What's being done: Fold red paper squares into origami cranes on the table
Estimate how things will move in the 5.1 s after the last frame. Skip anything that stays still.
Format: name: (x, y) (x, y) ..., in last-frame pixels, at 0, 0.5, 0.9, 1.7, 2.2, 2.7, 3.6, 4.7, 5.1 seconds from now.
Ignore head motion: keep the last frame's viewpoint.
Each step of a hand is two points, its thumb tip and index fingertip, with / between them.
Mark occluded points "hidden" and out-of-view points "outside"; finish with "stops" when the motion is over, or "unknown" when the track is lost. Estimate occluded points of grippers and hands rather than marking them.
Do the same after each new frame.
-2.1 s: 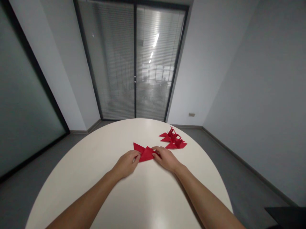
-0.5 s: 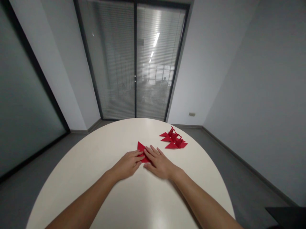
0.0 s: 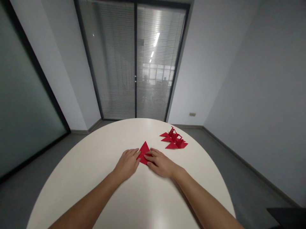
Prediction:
folded red paper square: (144, 154) (142, 162) (143, 160) (145, 157) (145, 157) (141, 158) (145, 157) stops
left hand: (138, 157)/(142, 152) (142, 163)/(145, 159) (142, 166)/(146, 160) (143, 163)/(145, 159) (137, 158)/(143, 152) (134, 153)/(139, 148) (142, 158)/(147, 152) (143, 163)/(147, 157) (140, 160)/(145, 154)
right hand: (149, 164)/(143, 158) (151, 165)/(144, 159) (152, 163)/(145, 159) (152, 160)/(149, 162) (153, 158)/(146, 152) (151, 158)/(146, 144) (150, 166)/(140, 157) (146, 165)/(149, 149) (149, 165)/(145, 153)

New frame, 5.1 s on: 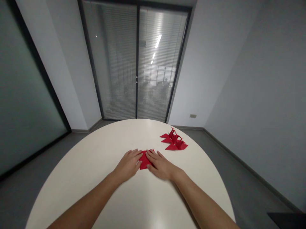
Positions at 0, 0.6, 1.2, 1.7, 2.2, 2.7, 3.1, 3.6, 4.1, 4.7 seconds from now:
left hand: (140, 161)/(145, 155) (141, 163)/(143, 152) (143, 168)/(144, 155) (143, 165)/(140, 152) (140, 161)/(142, 162) (141, 161)/(143, 162) (142, 162)/(144, 162) (140, 160)/(144, 156) (140, 161)/(146, 160) (143, 166)/(148, 166)
right hand: (148, 166)/(145, 153) (149, 165)/(148, 152) (150, 164)/(146, 160) (151, 159)/(150, 162) (150, 163)/(149, 161) (151, 161)/(148, 160) (150, 161)/(147, 162) (153, 156)/(150, 152) (151, 156)/(148, 157) (151, 159)/(146, 156)

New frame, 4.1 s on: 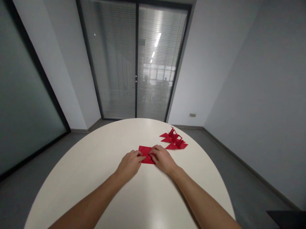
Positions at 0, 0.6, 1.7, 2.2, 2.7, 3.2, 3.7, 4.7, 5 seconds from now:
left hand: (140, 160)/(146, 159) (143, 165)/(148, 165) (142, 164)/(150, 161) (140, 170)/(147, 158) (143, 167)/(146, 160) (142, 159)/(145, 158) (141, 156)/(144, 155) (142, 160)/(145, 158) (144, 163)/(145, 157)
right hand: (152, 155)/(148, 156) (151, 158)/(146, 155) (148, 164)/(144, 156) (153, 160)/(145, 158) (149, 162)/(145, 160) (150, 159)/(148, 161) (152, 157)/(148, 156) (149, 164)/(144, 164) (150, 165)/(143, 158)

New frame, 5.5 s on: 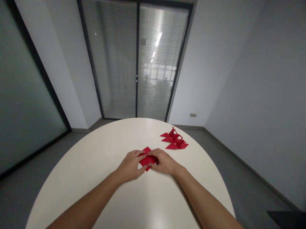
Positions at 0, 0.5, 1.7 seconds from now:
right hand: (150, 165)/(145, 155) (150, 166)/(145, 154) (152, 160)/(146, 152)

